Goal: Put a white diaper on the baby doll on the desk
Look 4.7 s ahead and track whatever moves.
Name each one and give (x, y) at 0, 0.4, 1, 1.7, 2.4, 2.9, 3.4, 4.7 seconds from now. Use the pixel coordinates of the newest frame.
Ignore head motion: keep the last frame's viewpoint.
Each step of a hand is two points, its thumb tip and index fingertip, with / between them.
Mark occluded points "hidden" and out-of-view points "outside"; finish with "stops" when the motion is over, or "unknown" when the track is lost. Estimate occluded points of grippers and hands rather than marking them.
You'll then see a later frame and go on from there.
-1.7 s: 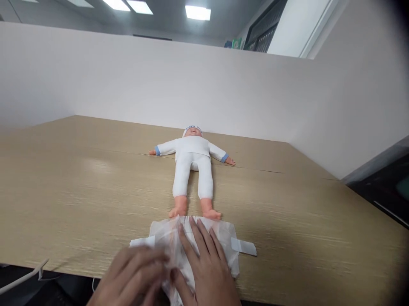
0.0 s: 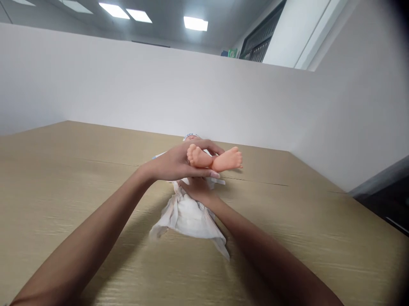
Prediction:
baby doll in white outfit: (193, 155) (192, 157) (197, 167) (195, 170) (193, 176) stops
white diaper: hidden (190, 209) (196, 215) (196, 215) (196, 178) (193, 171) (195, 192) (195, 199)
left hand: (219, 178)/(226, 158) (220, 184)/(226, 165) (185, 211)/(194, 190) (168, 218)/(183, 209) (190, 157)/(185, 162) (190, 150)/(188, 160) (187, 165)/(178, 179) (220, 196)/(219, 167)

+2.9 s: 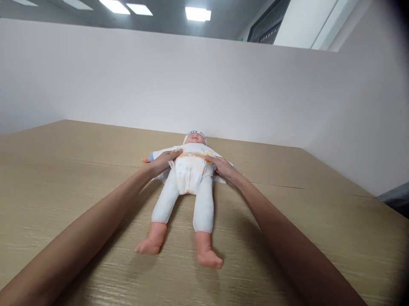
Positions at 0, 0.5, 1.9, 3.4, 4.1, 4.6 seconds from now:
white diaper: (190, 173) (190, 200) (189, 209) (187, 206) (182, 209) (184, 209)
left hand: (187, 149)/(185, 161) (181, 166)/(173, 183) (221, 204)/(220, 169) (154, 199)/(141, 202) (152, 176)/(140, 191) (172, 170)/(157, 183)
right hand: (204, 155)/(200, 158) (210, 176)/(207, 180) unknown

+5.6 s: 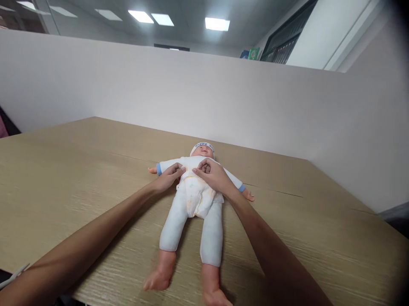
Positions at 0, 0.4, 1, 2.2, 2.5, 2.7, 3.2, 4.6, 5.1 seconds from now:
baby doll in white outfit: (199, 176) (199, 176) (199, 176) (199, 176) (199, 176) (199, 176) (199, 176) (228, 297) outside
white diaper: (197, 196) (193, 196) (198, 193) (197, 197) (196, 198) (197, 196) (196, 197) outside hidden
left hand: (189, 167)/(183, 173) (186, 181)/(184, 182) (196, 212)/(181, 211) (189, 207)/(183, 199) (186, 197)/(189, 197) (185, 191)/(186, 197) (184, 193)/(178, 196) (147, 300)/(156, 253) unknown
right hand: (194, 169)/(199, 169) (198, 190)/(197, 190) (200, 214)/(206, 221) (204, 211)/(208, 214) (203, 210)/(204, 214) (204, 206)/(204, 212) (206, 212)/(208, 210) (273, 256)/(257, 236) outside

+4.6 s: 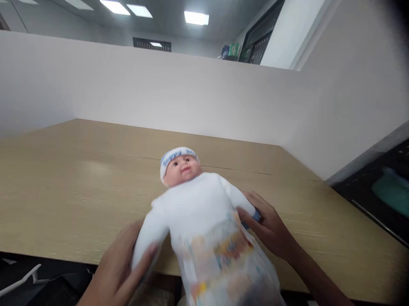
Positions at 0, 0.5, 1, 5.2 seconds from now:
baby doll in white outfit: (208, 238) outside outside outside
white diaper: (227, 268) outside outside (221, 299)
right hand: (237, 207)/(229, 199) outside outside (187, 292)/(179, 259)

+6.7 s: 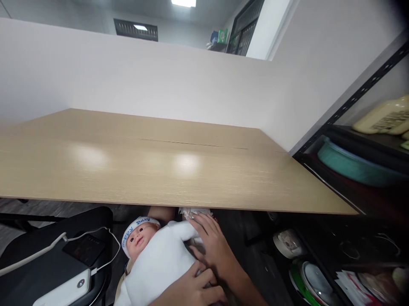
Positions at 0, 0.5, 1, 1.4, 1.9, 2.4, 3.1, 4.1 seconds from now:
baby doll in white outfit: (169, 276) (173, 277) (180, 279) (192, 198) (190, 188) (184, 157) (184, 137) (183, 135)
right hand: (194, 242)/(188, 221) (181, 239)/(178, 235) (217, 218)/(202, 212) (216, 179)/(218, 181) (220, 189)/(221, 187) (208, 159)/(209, 158) (203, 140)/(205, 139) (210, 137)/(210, 137)

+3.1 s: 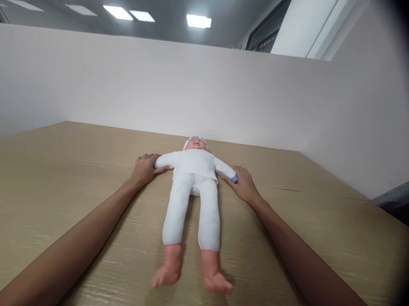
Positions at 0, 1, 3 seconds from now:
baby doll in white outfit: (195, 174) (195, 172) (198, 226)
left hand: (170, 167)/(162, 160) (155, 158)/(158, 159) unknown
right hand: (223, 175)/(227, 170) (236, 171)/(233, 168) unknown

